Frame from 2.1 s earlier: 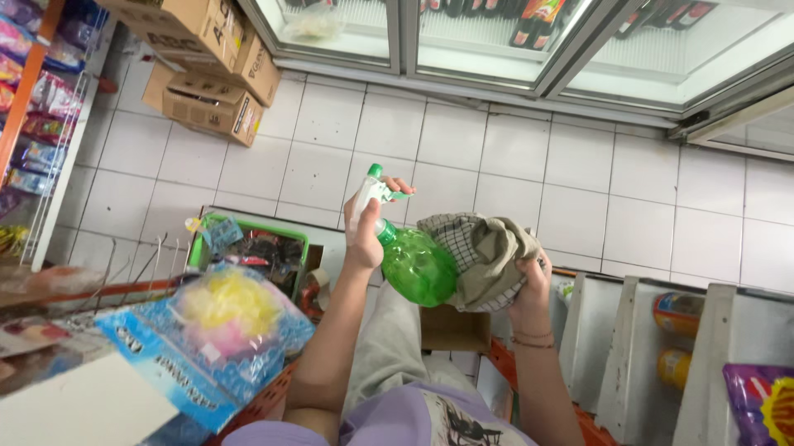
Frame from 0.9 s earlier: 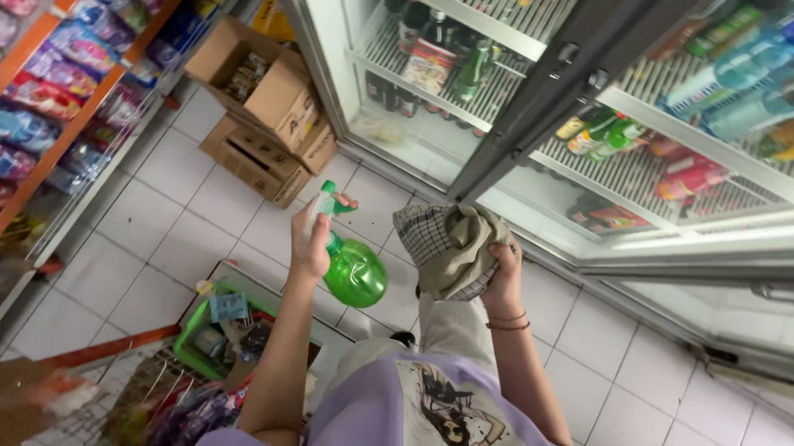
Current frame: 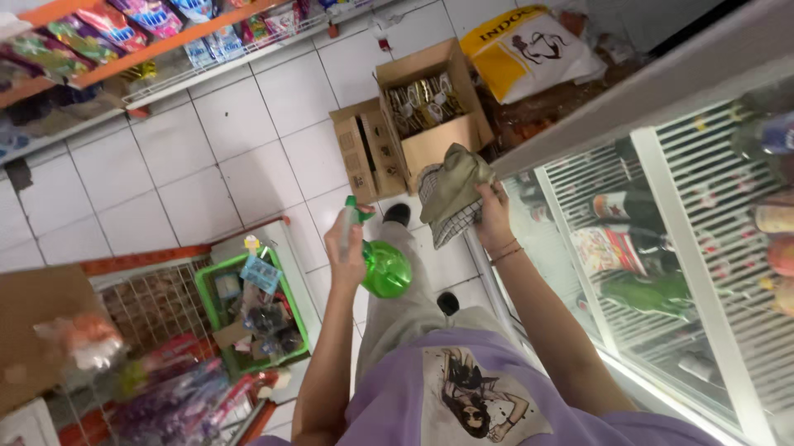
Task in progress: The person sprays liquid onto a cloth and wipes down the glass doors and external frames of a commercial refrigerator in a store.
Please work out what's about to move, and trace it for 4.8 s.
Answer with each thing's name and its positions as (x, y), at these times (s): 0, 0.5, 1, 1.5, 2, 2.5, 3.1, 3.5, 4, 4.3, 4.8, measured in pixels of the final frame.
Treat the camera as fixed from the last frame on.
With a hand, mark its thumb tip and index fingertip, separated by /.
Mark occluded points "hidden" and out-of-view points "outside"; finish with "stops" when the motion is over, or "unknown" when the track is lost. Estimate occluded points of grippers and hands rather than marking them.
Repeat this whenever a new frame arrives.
green spray bottle: (380, 264) (366, 168) (413, 140) outside hidden outside outside outside (572, 363) (574, 371) (558, 388)
olive green cloth: (455, 183) (436, 117) (456, 120) stops
checkered cloth: (444, 217) (422, 143) (504, 141) stops
left hand: (355, 221)/(367, 209) (331, 119)/(351, 117) (396, 59)/(415, 58) unknown
right hand: (479, 185)/(478, 173) (451, 118)/(449, 123) (446, 152)/(459, 117) (530, 418)/outside unknown

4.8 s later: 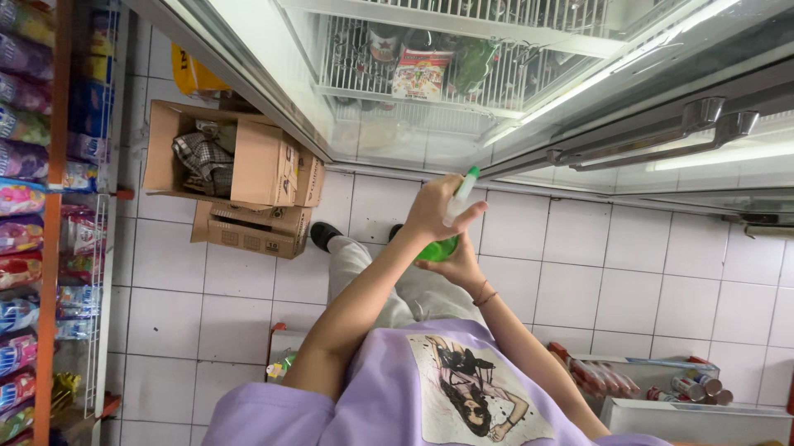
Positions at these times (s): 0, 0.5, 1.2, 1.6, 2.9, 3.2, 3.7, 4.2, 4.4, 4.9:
green spray bottle: (440, 242) (366, 229) (236, 184) (193, 191) (171, 204) stops
olive green cloth: (218, 134) (218, 134) (218, 134) (240, 160) (121, 136) (158, 198) (206, 255) (250, 230) (272, 254) (222, 259)
left hand: (485, 207)/(465, 193) (375, 176)/(359, 167) (210, 196)/(204, 192) (196, 198)/(185, 195) (172, 166)/(162, 144) (204, 191)/(189, 151) (230, 250)/(260, 218) (149, 256)/(211, 237) (181, 268)/(198, 265) (144, 258)/(141, 245)
right hand: (419, 264)/(444, 214) (360, 260)/(370, 191) (255, 207)/(227, 156) (269, 173)/(261, 165) (198, 138)/(177, 119) (226, 190)/(195, 173) (368, 176)/(367, 180) (370, 233)/(359, 181) (402, 207)/(399, 162) (410, 216)/(425, 147)

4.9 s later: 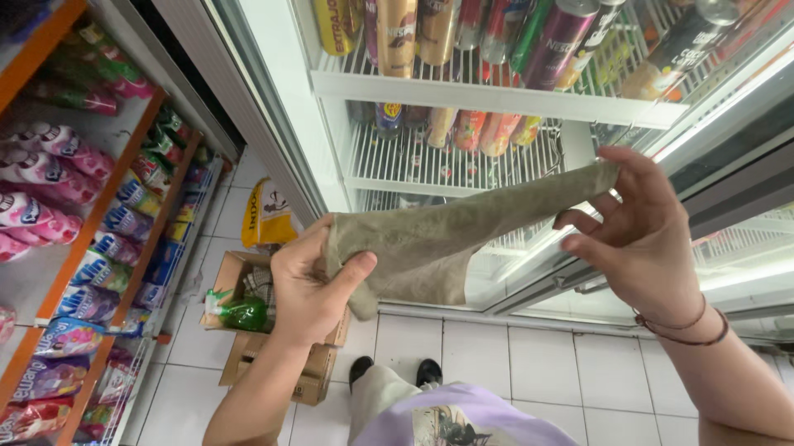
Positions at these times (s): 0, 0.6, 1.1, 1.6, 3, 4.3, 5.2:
olive green cloth: (440, 242) (431, 23) hidden hidden hidden outside (473, 1)
left hand: (367, 253)/(364, 245) (432, 94)/(377, 58) unknown
right hand: (577, 217)/(587, 162) outside outside unknown

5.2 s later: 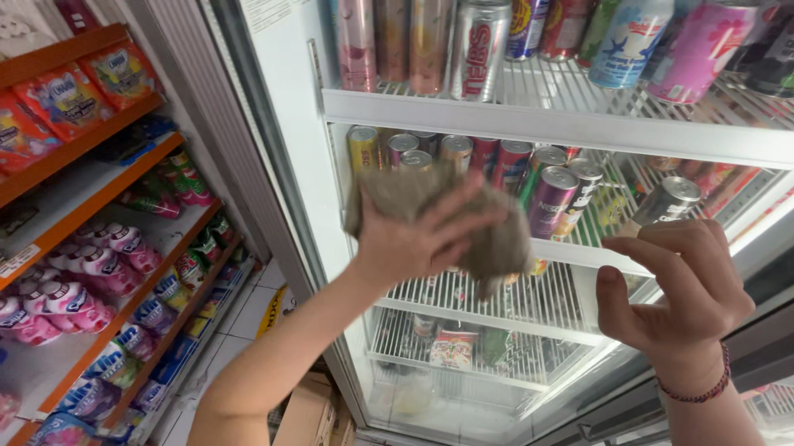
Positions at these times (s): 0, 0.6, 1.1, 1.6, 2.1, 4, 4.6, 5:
olive green cloth: (440, 223) (336, 299) (357, 250) (344, 179) (424, 325) (584, 395) (541, 320) (391, 372)
left hand: (469, 243)/(493, 212) (368, 306)/(378, 277) (374, 263)/(382, 230) (383, 210)/(392, 171) (444, 335)/(461, 316) (603, 392)/(614, 378) (556, 334)/(550, 308) (413, 386)/(400, 353)
right hand: (612, 250)/(620, 241) (455, 243)/(469, 236) (455, 264)/(468, 265) (512, 300)/(511, 287) (579, 330)/(578, 323) (699, 408)/(699, 410) (577, 379)/(569, 370) (483, 367)/(478, 360)

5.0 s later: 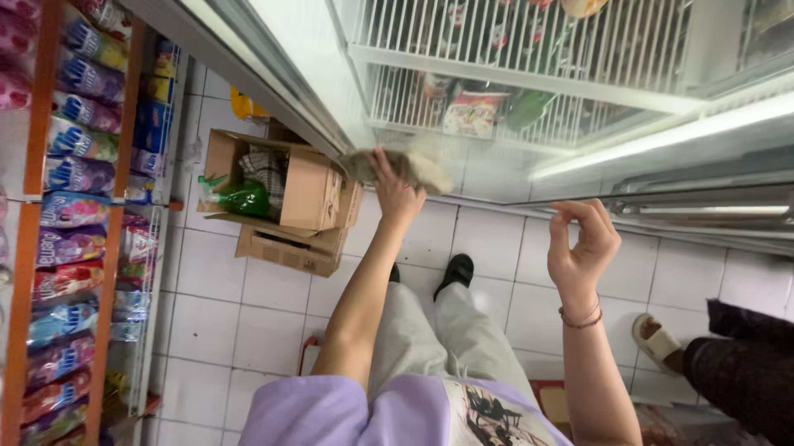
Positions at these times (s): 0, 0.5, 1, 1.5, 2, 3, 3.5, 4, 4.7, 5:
olive green cloth: (397, 170) (388, 108) (352, 170) (438, 171) (507, 166) (552, 188) (462, 197) (499, 182) (431, 164) (387, 187)
left hand: (425, 181)/(404, 147) (421, 113)/(405, 81) (376, 171)/(363, 156) (446, 188)/(452, 185) (499, 173)/(520, 171) (560, 191)/(580, 208) (471, 206)/(476, 195) (494, 188)/(504, 181) (462, 179)/(452, 160) (405, 192)/(396, 179)
right hand: (559, 212)/(555, 206) (463, 192)/(460, 187) (453, 203)/(450, 200) (478, 210)/(475, 210) (499, 215)/(498, 214) (558, 234)/(561, 231) (501, 217)/(507, 212) (503, 219)/(508, 215) (438, 222)/(441, 217) (429, 223)/(432, 218)

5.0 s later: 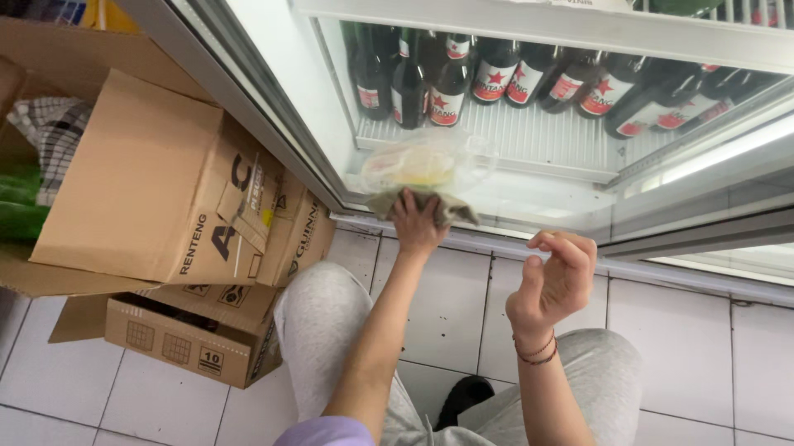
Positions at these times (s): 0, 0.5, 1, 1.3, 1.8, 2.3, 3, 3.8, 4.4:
olive green cloth: (422, 204) (387, 50) (370, 219) (311, 139) (343, 214) (385, 160) (454, 221) (556, 210) (578, 255)
left hand: (454, 215)/(438, 191) (490, 79)/outside (399, 205)/(341, 201) (360, 109)/(299, 95) (364, 194)/(326, 194) (425, 162)/(440, 154) (478, 226)/(503, 218) (544, 214)/(562, 207) (580, 257)/(587, 243)
right hand: (533, 253)/(543, 238) (467, 241)/(469, 230) (443, 249)/(441, 239) (444, 252)/(441, 242) (445, 268)/(443, 259) (490, 270)/(489, 260) (550, 283)/(552, 272) (640, 281)/(646, 272) (714, 307)/(721, 296)

